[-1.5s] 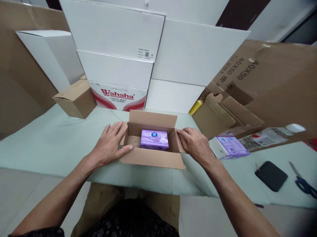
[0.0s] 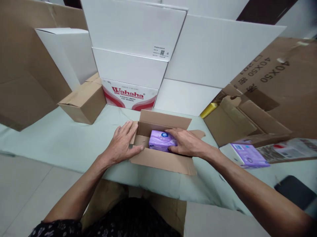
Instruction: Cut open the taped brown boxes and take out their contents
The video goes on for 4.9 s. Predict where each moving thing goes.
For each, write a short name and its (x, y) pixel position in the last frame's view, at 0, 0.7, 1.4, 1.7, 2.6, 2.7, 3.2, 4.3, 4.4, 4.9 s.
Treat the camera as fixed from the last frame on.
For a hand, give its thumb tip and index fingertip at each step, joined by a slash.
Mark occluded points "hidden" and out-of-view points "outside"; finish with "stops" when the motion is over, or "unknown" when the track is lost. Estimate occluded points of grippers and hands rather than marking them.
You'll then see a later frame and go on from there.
purple tissue pack: (163, 141) (173, 137) (192, 125) (187, 131) (202, 103) (203, 97) (200, 98) (192, 103) (189, 103) (190, 100)
purple tissue pack: (246, 155) (246, 155) (246, 155) (246, 155) (246, 155) (246, 155) (246, 155) (246, 155) (246, 155) (237, 140)
left hand: (142, 146)/(138, 124) (142, 145)/(139, 124) (144, 138)/(143, 124) (148, 120)/(155, 114) (176, 88)/(173, 97) (179, 81)/(175, 91) (178, 91)/(173, 94) (170, 98)/(165, 97) (169, 98)/(165, 97) (169, 96)/(166, 94)
right hand: (172, 146)/(164, 132) (179, 137)/(173, 123) (190, 134)/(194, 109) (183, 144)/(179, 144) (199, 114)/(196, 105) (199, 109)/(197, 100) (197, 111)/(197, 100) (270, 172)/(287, 169) (259, 173)/(272, 174) (230, 144)/(232, 144)

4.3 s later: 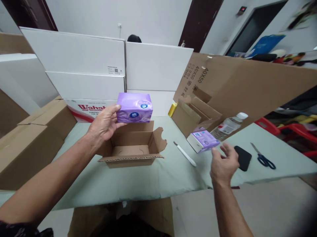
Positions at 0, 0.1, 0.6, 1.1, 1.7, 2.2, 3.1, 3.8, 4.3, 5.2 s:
small brown cardboard box: (132, 147) (132, 147) (132, 147) (132, 147) (132, 147) (132, 147) (132, 147) (159, 133) (196, 120) (189, 113)
purple tissue pack: (135, 108) (133, 109) (131, 108) (127, 112) (134, 119) (137, 115) (124, 115) (101, 106) (136, 140) (148, 149)
purple tissue pack: (203, 141) (203, 141) (193, 128) (179, 109) (173, 108) stops
left hand: (122, 107)/(120, 107) (122, 107)/(120, 106) (120, 105)/(119, 104) (119, 105)/(120, 104) (119, 115)/(120, 112) (120, 114)/(119, 110) (104, 116)/(106, 111) (79, 111)/(81, 94) (124, 141)/(125, 134) (140, 144)/(138, 140)
right hand: (211, 147)/(221, 141) (209, 150)/(218, 148) (190, 133)/(192, 132) (175, 110)/(177, 110) (169, 120)/(167, 115) (146, 122)/(143, 114) (155, 145)/(149, 132) (186, 142)/(174, 136) (192, 124)/(191, 123) (188, 107)/(189, 108)

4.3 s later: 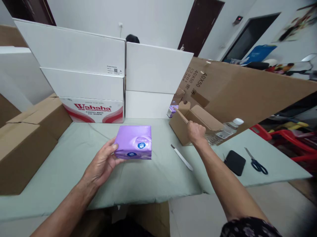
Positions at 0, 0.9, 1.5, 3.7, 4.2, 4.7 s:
small brown cardboard box: (194, 124) (187, 116) (185, 112) stops
purple tissue pack: (134, 142) (146, 150) (165, 157) (188, 132) stops
taped brown cardboard box: (22, 155) (22, 155) (22, 155) outside (103, 165) (126, 150)
white utility knife: (182, 157) (182, 157) (182, 157) (182, 157) (178, 153) (182, 147)
left hand: (122, 143)/(123, 136) (137, 147)/(135, 142) (157, 155)/(149, 147) outside (85, 181)/(66, 150) (104, 159)/(95, 134)
right hand: (190, 127)/(189, 127) (186, 110)/(187, 111) (175, 154)/(169, 149) (170, 152)/(169, 150) (179, 160)/(180, 159) (183, 155)/(184, 153)

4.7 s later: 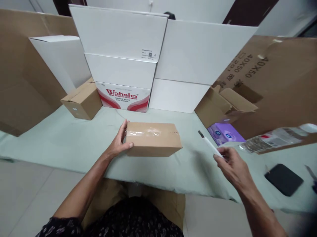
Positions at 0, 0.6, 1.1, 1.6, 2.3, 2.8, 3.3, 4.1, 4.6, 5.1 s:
taped brown cardboard box: (153, 139) (152, 139) (147, 140) (147, 139) (154, 141) (155, 142) (157, 143) (156, 143) (156, 144) (161, 144)
white utility knife: (212, 146) (164, 128) (142, 126) (143, 128) (161, 134) (185, 142) (167, 134) (194, 145) (207, 150) (199, 146)
left hand: (132, 143)/(123, 120) (133, 137)/(132, 118) (133, 138)/(133, 118) (133, 138)/(134, 119) (136, 138)/(136, 121) (135, 139)/(137, 121) (136, 138)/(137, 121) (135, 138)/(137, 122) (135, 135)/(133, 122) (135, 142)/(133, 136)
right hand: (213, 155)/(214, 153) (169, 129)/(168, 131) (151, 127)/(151, 129) (154, 128)/(153, 131) (177, 136)/(170, 138) (194, 141)/(196, 147) (179, 135)/(179, 138) unknown

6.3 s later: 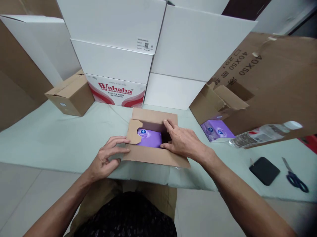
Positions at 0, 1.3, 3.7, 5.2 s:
purple tissue pack: (149, 138) (149, 138) (149, 133) (178, 106)
left hand: (119, 156)/(130, 153) (134, 146)/(133, 129) (135, 141)/(135, 127) (162, 98)/(159, 98)
right hand: (162, 144)/(163, 123) (182, 139)/(175, 139) (150, 130)/(158, 126) (184, 136)/(182, 138)

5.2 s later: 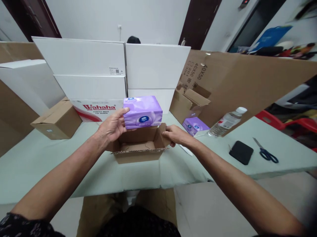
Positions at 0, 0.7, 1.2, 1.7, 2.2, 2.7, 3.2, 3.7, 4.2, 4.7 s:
taped brown cardboard box: (140, 145) (141, 142) (141, 142) (141, 142) (141, 142) (139, 142) (134, 144) (221, 134) (235, 147) (232, 145)
purple tissue pack: (143, 112) (155, 105) (156, 98) (155, 99) (142, 104) (120, 111) (107, 111) (122, 121) (146, 149) (154, 151)
left hand: (132, 108)/(132, 108) (142, 98)/(142, 102) (143, 90)/(141, 94) (143, 92)/(140, 96) (128, 102)/(126, 102) (106, 112)/(106, 109) (94, 117)/(93, 104) (109, 126)/(109, 116) (135, 152)/(133, 148) (143, 152)/(143, 149)
right hand: (163, 136)/(162, 138) (168, 110)/(166, 99) (167, 104)/(166, 92) (167, 104)/(165, 92) (167, 129)/(165, 116) (145, 161)/(142, 150) (145, 156)/(137, 148) (225, 151)/(217, 137) (225, 157)/(225, 149) (217, 144)/(215, 142)

